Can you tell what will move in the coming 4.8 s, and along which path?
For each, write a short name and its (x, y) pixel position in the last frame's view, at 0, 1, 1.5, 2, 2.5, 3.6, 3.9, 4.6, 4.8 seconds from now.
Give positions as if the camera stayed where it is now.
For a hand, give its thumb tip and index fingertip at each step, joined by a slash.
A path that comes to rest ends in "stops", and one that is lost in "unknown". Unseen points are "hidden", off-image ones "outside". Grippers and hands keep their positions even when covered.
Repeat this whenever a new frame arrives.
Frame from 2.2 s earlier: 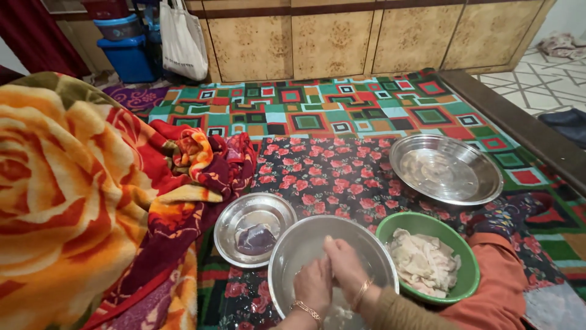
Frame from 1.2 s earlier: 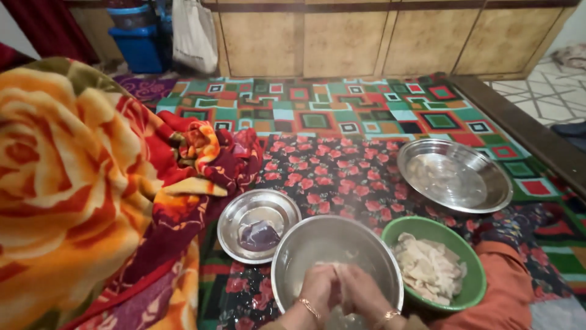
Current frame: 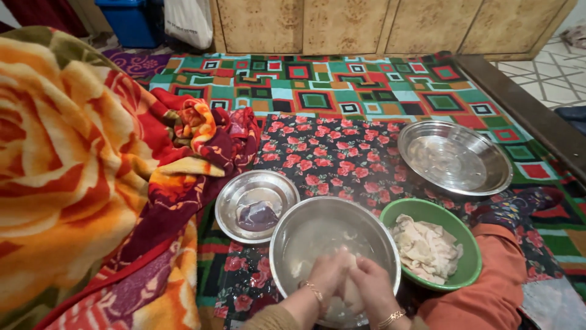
flat pale strip of tripe: (351, 280) (356, 288) (349, 279) (340, 272) (339, 276) (350, 251) (343, 259) (338, 251) (337, 249)
left hand: (342, 248)/(349, 264) (341, 249)/(346, 264) (331, 241)/(343, 256) (343, 254)/(338, 259) (317, 238)/(328, 258) (350, 242)/(355, 269) (327, 239)/(329, 257) (344, 252)/(341, 263) (343, 259)/(342, 262)
right hand: (350, 269)/(347, 261) (359, 252)/(351, 269) (339, 242)/(332, 266) (344, 265)/(343, 276) (351, 268)/(344, 270) (349, 242)/(348, 256) (341, 265)/(352, 274) (348, 247)/(344, 258) (360, 244)/(354, 258)

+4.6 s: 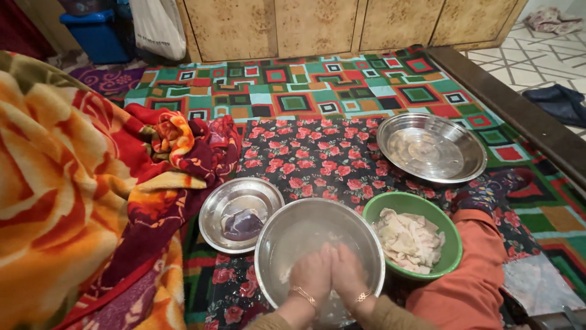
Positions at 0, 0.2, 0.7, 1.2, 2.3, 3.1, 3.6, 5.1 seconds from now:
flat pale strip of tripe: (322, 253) (321, 251) (317, 245) (319, 260) (339, 250) (321, 267) (322, 267) (351, 246)
left hand: (328, 253)/(327, 264) (329, 260)/(329, 263) (315, 248)/(319, 250) (301, 230)/(306, 249) (337, 233)/(339, 267) (313, 227)/(317, 257) (327, 242)/(324, 258) (339, 269)/(351, 254)
right hand: (331, 248)/(329, 259) (344, 243)/(340, 258) (334, 251)/(329, 249) (322, 268)/(326, 270) (342, 242)/(339, 256) (325, 256)/(335, 268) (335, 245)/(341, 252) (350, 241)/(333, 247)

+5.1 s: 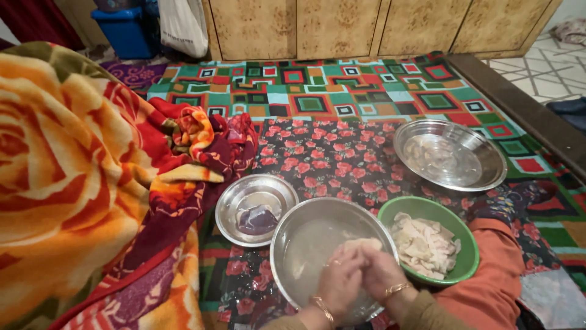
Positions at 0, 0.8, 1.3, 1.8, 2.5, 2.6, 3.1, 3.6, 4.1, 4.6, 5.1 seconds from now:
flat pale strip of tripe: (363, 247) (360, 262) (390, 246) (414, 233) (412, 239) stops
left hand: (350, 269)/(363, 255) (344, 264)/(340, 277) (334, 241)/(347, 255) (309, 248)/(314, 249) (284, 242)/(285, 237) (283, 241)/(285, 237) (287, 242)/(288, 239) (325, 276)/(331, 264) (320, 298)/(331, 287) (315, 262)/(313, 261) (344, 253)/(345, 275)
right hand: (362, 242)/(345, 248) (378, 250)/(370, 247) (342, 249)/(339, 261) (420, 220)/(422, 227) (327, 289)/(325, 294) (320, 277)/(327, 283) (354, 235)/(338, 229) (358, 283)/(355, 282) (352, 295)/(347, 286) (348, 274)/(353, 259) (350, 258)/(345, 270)

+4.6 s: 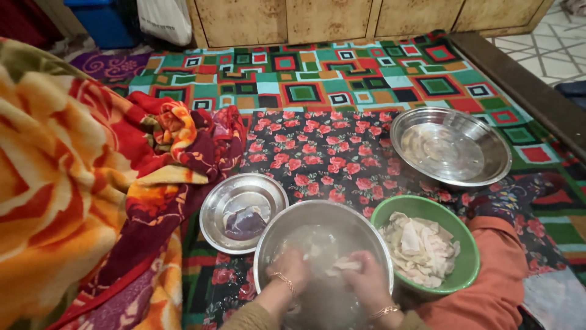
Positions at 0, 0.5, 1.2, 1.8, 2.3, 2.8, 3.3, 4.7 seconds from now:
crumpled pale piece of tripe: (347, 266) (343, 265) (337, 265) (331, 246) (326, 259) (329, 263) stops
left hand: (308, 262)/(306, 261) (338, 253)/(340, 275) (339, 267)/(332, 277) (322, 247)/(325, 253) (317, 248)/(316, 261) (305, 240)/(314, 253) (325, 266)/(321, 270) (301, 241)/(305, 253)
right hand: (343, 274)/(348, 258) (345, 257)/(340, 269) (339, 270)/(340, 277) (330, 249)/(325, 263) (325, 277)/(334, 274) (329, 262)/(322, 256) (342, 247)/(331, 254) (336, 258)/(330, 253)

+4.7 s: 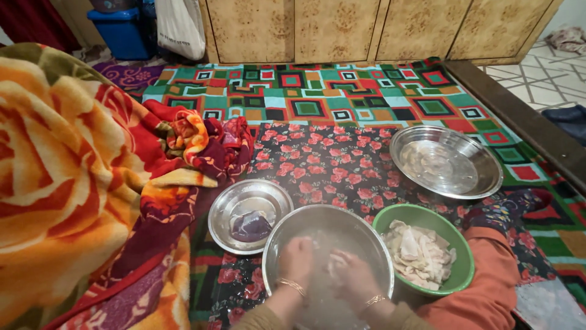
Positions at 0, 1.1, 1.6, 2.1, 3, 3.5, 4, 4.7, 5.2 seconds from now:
crumpled pale piece of tripe: (335, 266) (340, 263) (338, 272) (340, 271) (344, 268) (325, 247) (332, 262) (355, 262) (367, 208)
left hand: (307, 242)/(310, 254) (343, 271)/(341, 272) (332, 253)/(335, 268) (335, 251)/(330, 264) (348, 274)/(346, 263) (318, 240)/(331, 260) (314, 235)/(342, 253) (347, 248)/(351, 263) (360, 200)/(360, 208)
right hand: (339, 261)/(334, 256) (352, 258)/(348, 249) (344, 239)/(338, 262) (343, 244)/(338, 263) (352, 254)/(351, 261) (333, 248)/(328, 250) (340, 247)/(331, 251) (357, 261)/(354, 250) (366, 204)/(353, 199)

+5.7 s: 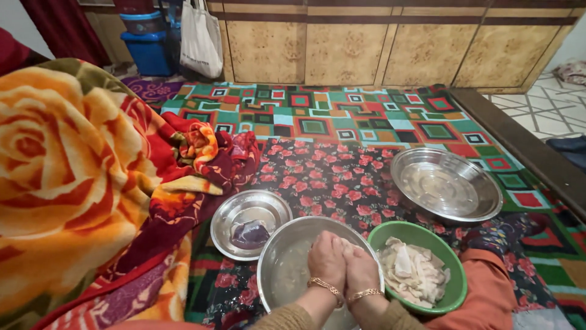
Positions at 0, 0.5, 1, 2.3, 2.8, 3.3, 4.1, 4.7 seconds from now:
crumpled pale piece of tripe: (345, 246) (334, 257) (324, 269) hidden (330, 263) (320, 276) (318, 284) (316, 274)
left hand: (336, 239)/(335, 246) (312, 231)/(331, 257) (304, 245)/(320, 262) (326, 245)/(345, 268) (317, 240)/(342, 266) (312, 260)/(321, 271) (295, 267)/(303, 275) (300, 250)/(318, 277)
right hand: (344, 246)/(337, 247) (330, 255)/(333, 258) (324, 269)/(321, 261) (333, 256)/(334, 272) (325, 261)/(329, 267) (329, 267)/(325, 266) (321, 281)/(319, 271) (320, 277)/(315, 274)

